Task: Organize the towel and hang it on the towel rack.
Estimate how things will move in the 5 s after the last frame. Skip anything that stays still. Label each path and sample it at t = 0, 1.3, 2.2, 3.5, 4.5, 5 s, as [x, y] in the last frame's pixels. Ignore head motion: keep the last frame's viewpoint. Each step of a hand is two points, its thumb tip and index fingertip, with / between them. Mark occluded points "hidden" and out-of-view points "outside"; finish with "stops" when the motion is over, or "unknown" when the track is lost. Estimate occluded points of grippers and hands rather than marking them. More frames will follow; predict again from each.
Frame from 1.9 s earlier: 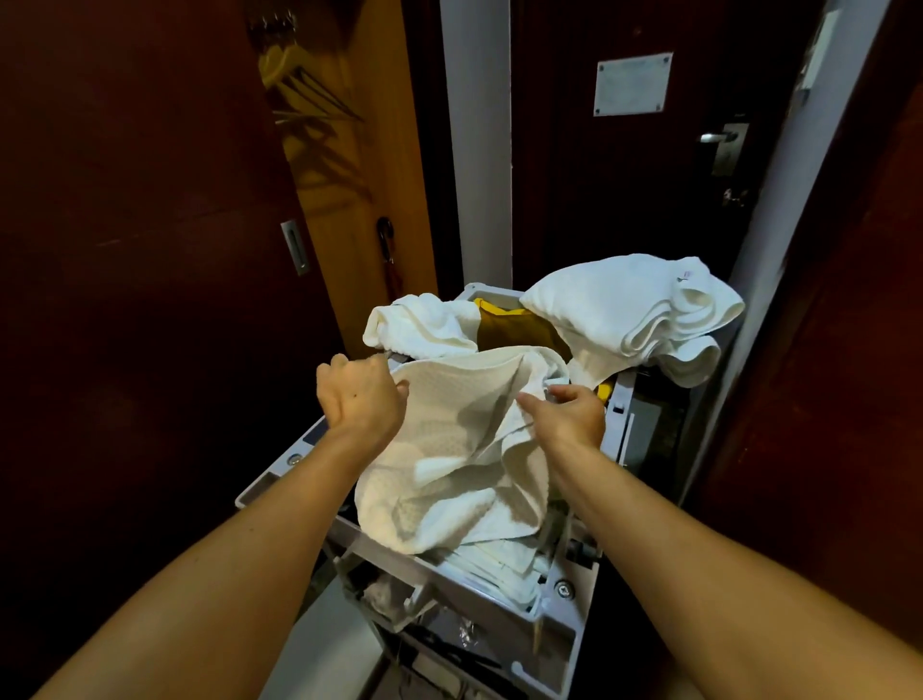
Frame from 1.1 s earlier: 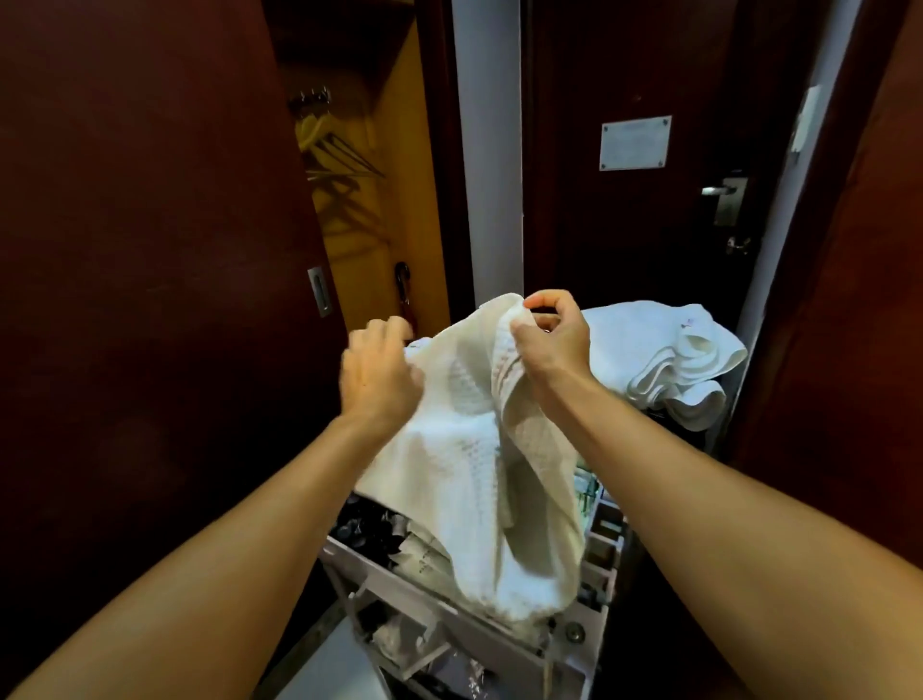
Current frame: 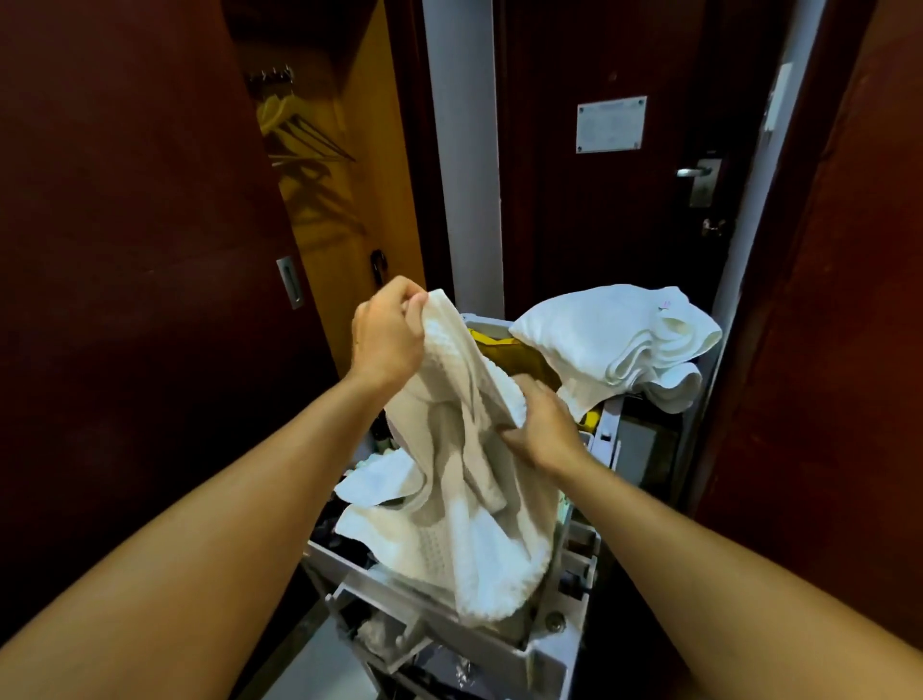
white textured towel: [459, 465] [428, 449] [444, 457] [445, 449] [439, 485] [457, 477]
left hand: [414, 289]/[424, 304] [304, 319]/[297, 332] [452, 374]/[424, 341] [374, 358]/[359, 364] [509, 454]/[481, 437] [383, 421]/[352, 426]
right hand: [495, 426]/[500, 395] [443, 406]/[466, 425] [455, 404]/[470, 404] [558, 389]/[576, 400] [503, 343]/[497, 359] [545, 346]/[552, 352]

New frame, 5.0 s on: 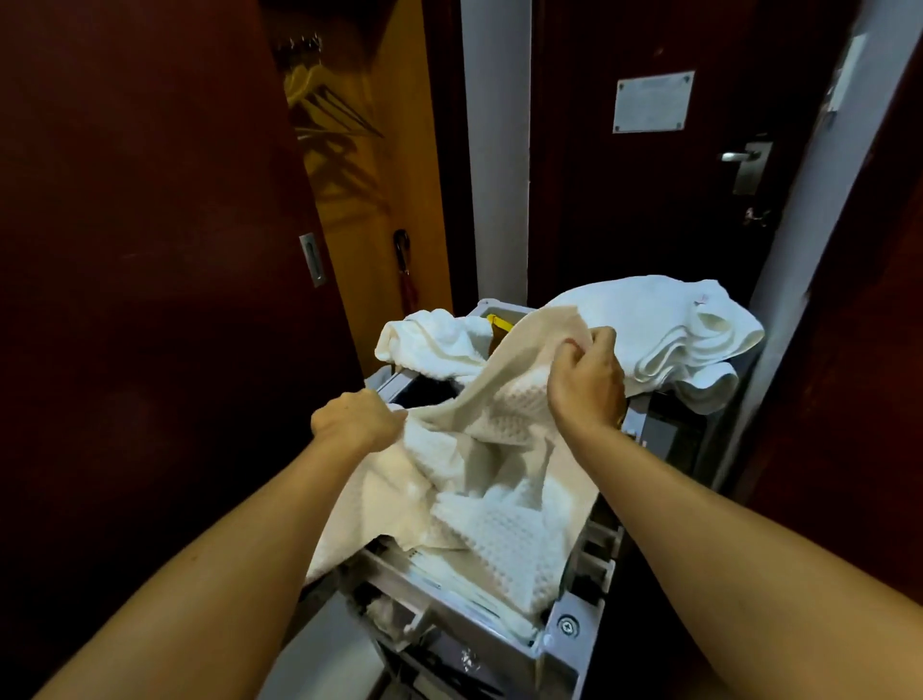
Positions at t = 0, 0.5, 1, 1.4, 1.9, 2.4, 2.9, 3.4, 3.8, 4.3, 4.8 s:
white textured towel: [473, 469] [443, 496] [454, 455] [450, 445] [447, 453] [453, 469] [468, 488] [457, 495] [450, 494] [446, 486] [440, 498]
left hand: [399, 407]/[368, 410] [439, 382]/[437, 391] [343, 432]/[328, 428] [297, 361]/[315, 364] [251, 330]/[260, 349] [235, 366]/[215, 335] [451, 472]/[424, 440] [429, 456]/[399, 459] [426, 457]/[407, 458] [382, 402]/[374, 414] [387, 331]/[398, 363]
right hand: [573, 339]/[581, 345] [436, 442]/[453, 379] [504, 360]/[507, 367] [516, 354]/[538, 359] [565, 328]/[570, 343] [573, 332]/[570, 336] [507, 378]/[514, 358] [423, 416]/[437, 404] [407, 428]/[403, 384] [414, 369]/[420, 376] [409, 336]/[404, 348]

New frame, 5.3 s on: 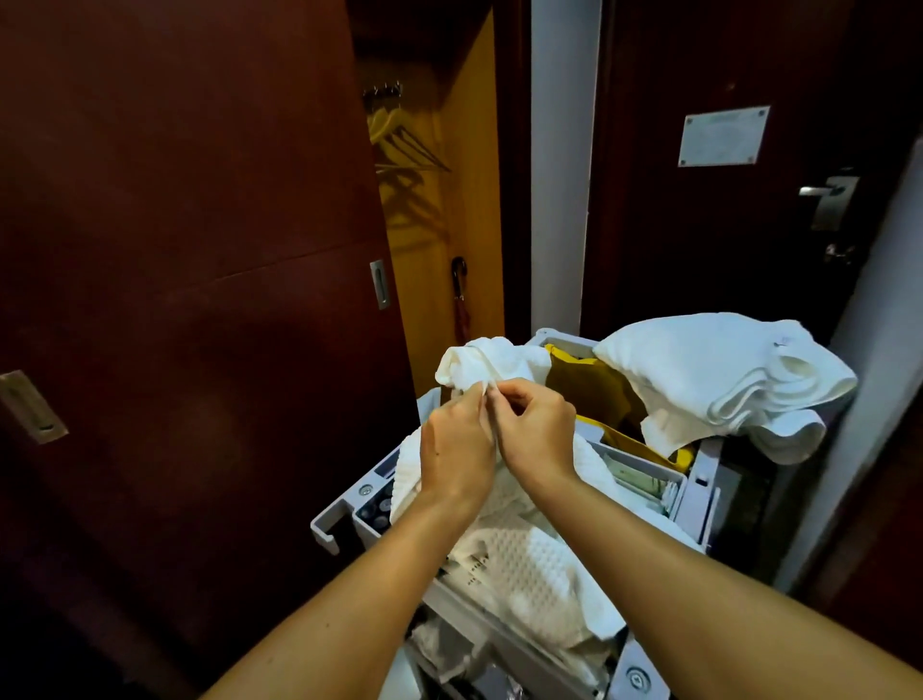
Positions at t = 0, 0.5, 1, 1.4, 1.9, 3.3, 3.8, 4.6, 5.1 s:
white textured towel: [519, 546] [524, 534] [532, 539] [534, 542] [523, 525] [507, 421] [514, 415] [538, 436] [528, 419]
left hand: [484, 389]/[493, 404] [496, 446]/[517, 443] [506, 458]/[504, 470] [507, 476]/[532, 461] [457, 488]/[435, 487] [393, 302]/[420, 302] [439, 278]/[399, 269] [508, 389]/[488, 377] [386, 320]/[366, 316]
right hand: [492, 384]/[481, 388] [527, 427]/[518, 431] [523, 455]/[513, 452] [527, 462]/[520, 461] [552, 523]/[556, 526] [644, 281]/[630, 284] [638, 220]/[625, 221] [632, 214]/[616, 214] [685, 228]/[657, 228]

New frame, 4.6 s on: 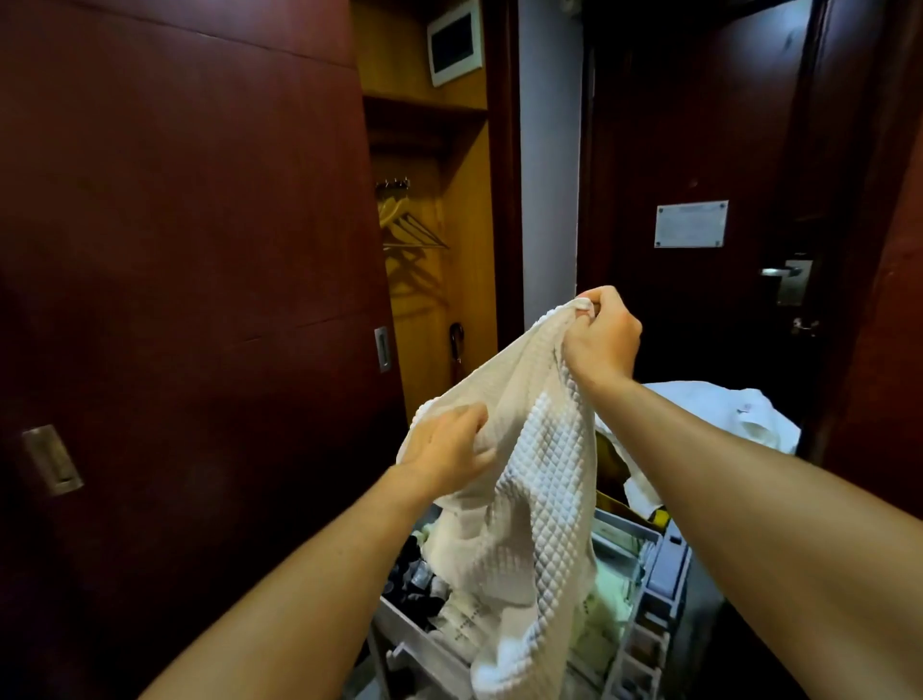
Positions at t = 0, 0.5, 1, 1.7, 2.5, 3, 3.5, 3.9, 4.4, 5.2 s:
white textured towel: [516, 491] [509, 476] [491, 390] [497, 427] [474, 419] [493, 601] [495, 614] [478, 606] stops
left hand: [492, 448]/[474, 437] [389, 386]/[371, 383] [369, 222]/[350, 251] [342, 227]/[346, 248] [349, 323]/[371, 326] [376, 492]/[387, 503] [428, 490]/[435, 502] [389, 482]/[399, 490] [415, 535]/[432, 522] [418, 501]/[408, 478]
right hand: [589, 307]/[576, 307] [632, 318]/[610, 318] [664, 246]/[644, 238] [654, 225]/[644, 232] [655, 323]/[638, 350] [621, 509]/[626, 523] [496, 524]/[500, 506] [418, 531]/[424, 534] [437, 532]/[445, 535] [433, 503]/[436, 504]

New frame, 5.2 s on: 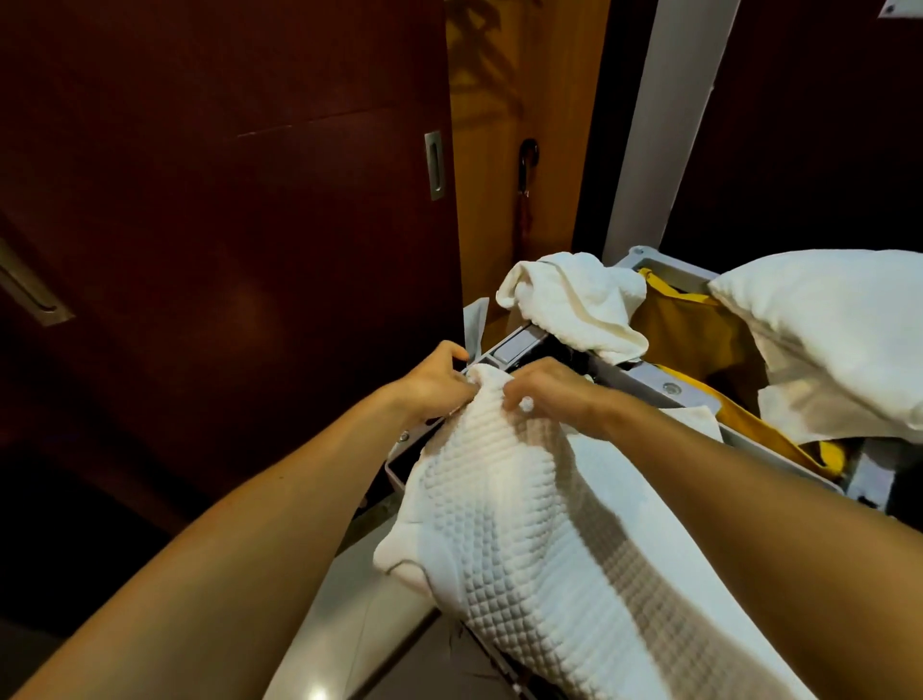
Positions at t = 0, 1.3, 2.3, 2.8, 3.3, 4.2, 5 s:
white textured towel: [562, 548] [580, 545] [565, 536] [541, 520] [538, 513] [584, 484] [663, 284]
left hand: [481, 394]/[467, 359] [490, 402]/[495, 376] [463, 394]/[462, 403] [432, 411]/[429, 421] [471, 403]/[474, 402] [476, 417]/[460, 397] [521, 24]/[475, 32]
right hand: [504, 405]/[512, 413] [522, 416]/[525, 421] [485, 385]/[495, 400] [486, 379]/[487, 395] [477, 372]/[485, 377] [547, 298]/[549, 303] outside/[884, 29]

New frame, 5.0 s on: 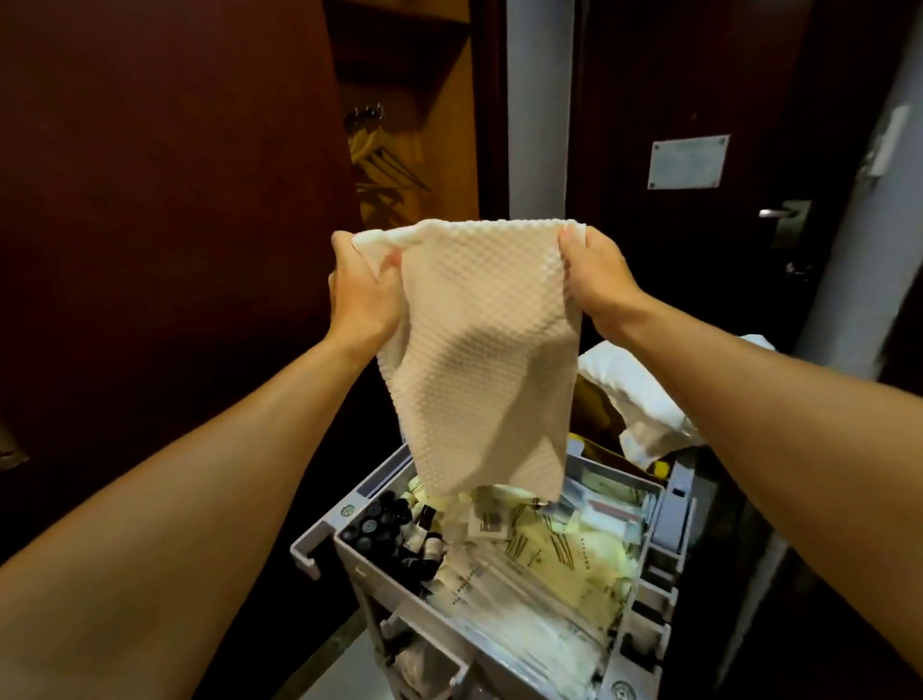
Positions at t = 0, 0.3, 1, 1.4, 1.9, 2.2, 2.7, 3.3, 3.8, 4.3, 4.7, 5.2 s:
white textured towel: [483, 358] [470, 385] [556, 459] [661, 536] outside hidden hidden hidden hidden hidden hidden hidden
left hand: [388, 249]/[367, 251] [382, 227]/[385, 232] [455, 248]/[477, 246] [494, 310]/[541, 289] [592, 449]/[637, 390] unknown
right hand: [565, 223]/[543, 243] [545, 252]/[551, 242] [694, 268]/[656, 277] [810, 308]/[758, 296] outside unknown

